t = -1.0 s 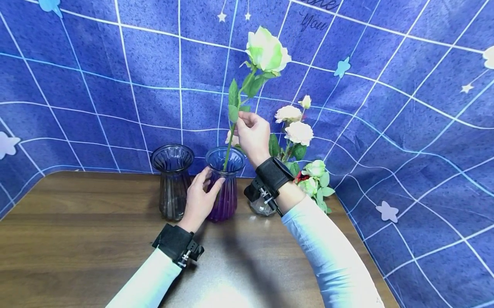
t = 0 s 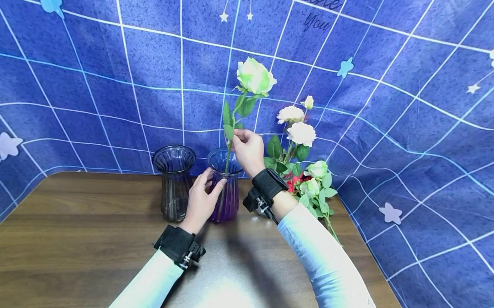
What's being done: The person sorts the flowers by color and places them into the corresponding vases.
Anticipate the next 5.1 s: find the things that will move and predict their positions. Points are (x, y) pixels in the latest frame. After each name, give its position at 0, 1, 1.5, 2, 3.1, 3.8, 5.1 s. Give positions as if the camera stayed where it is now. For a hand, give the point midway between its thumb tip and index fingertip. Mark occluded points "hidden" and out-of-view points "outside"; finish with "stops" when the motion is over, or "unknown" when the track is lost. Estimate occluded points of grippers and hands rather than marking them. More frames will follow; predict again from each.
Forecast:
pale green rose: (232, 128) (237, 132) (243, 135) stops
right hand: (227, 133) (231, 134) (237, 138) (245, 142) (300, 155) (332, 189) (326, 227)

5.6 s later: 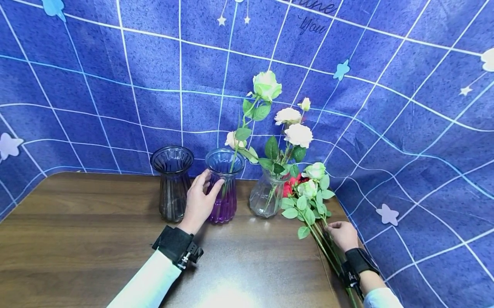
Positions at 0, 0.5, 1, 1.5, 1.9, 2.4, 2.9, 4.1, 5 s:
pale green rose: (326, 226) (332, 221) (347, 206) (360, 186) (353, 164) (329, 130) (297, 95) (259, 72) (252, 82)
right hand: (323, 228) (326, 221) (338, 204) (346, 183) (340, 159) (319, 125) (291, 89) (261, 47) (251, 65)

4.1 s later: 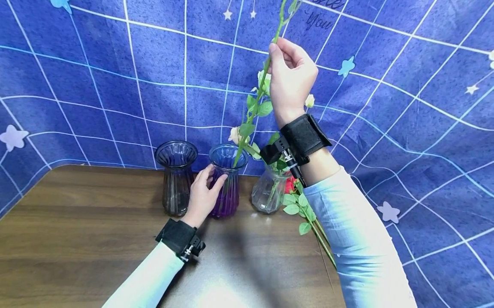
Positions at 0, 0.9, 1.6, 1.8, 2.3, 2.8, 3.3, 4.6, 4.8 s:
pale green rose: (266, 67) (259, 77) (253, 93) (251, 100) (247, 112) (242, 125) (241, 132) (241, 139) (241, 136)
right hand: (268, 42) (257, 61) (249, 85) (248, 92) (241, 111) (237, 124) (236, 132) (240, 142) (247, 141)

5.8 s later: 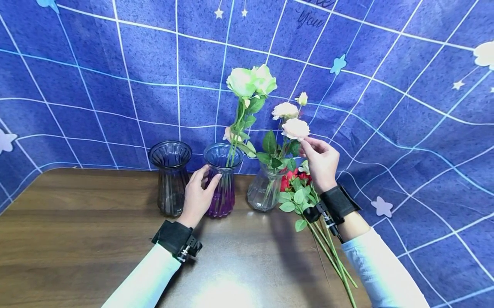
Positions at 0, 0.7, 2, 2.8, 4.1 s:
pale green rose: (317, 206) (317, 206) (317, 206) (321, 210) (334, 200)
right hand: (298, 139) (325, 177) (321, 209) (318, 214) (329, 201)

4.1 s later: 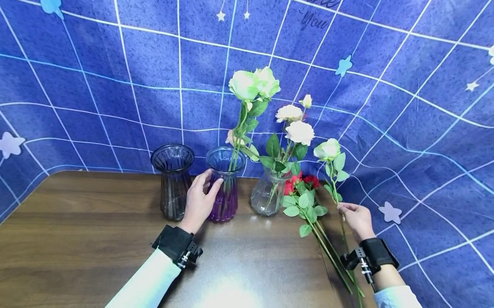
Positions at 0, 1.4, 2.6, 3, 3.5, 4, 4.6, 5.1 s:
pale green rose: (339, 206) (357, 137) (286, 57) (274, 49) (262, 58) (256, 69) (252, 88) (243, 109)
right hand: (334, 206) (350, 135) (284, 41) (275, 20) (263, 29) (254, 54) (248, 86) (239, 106)

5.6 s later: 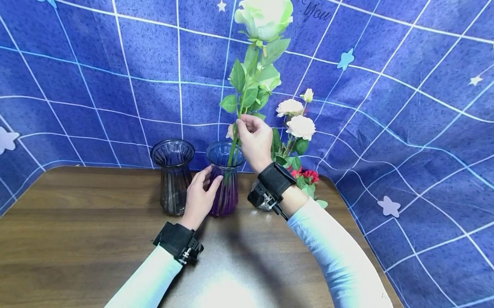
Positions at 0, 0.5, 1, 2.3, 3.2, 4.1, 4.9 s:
left hand: (211, 171) (211, 171) (211, 171) (211, 173) (181, 178) (155, 169) (160, 170)
right hand: (234, 118) (230, 127) (232, 127) (281, 150) (317, 191) (309, 214) (305, 220)

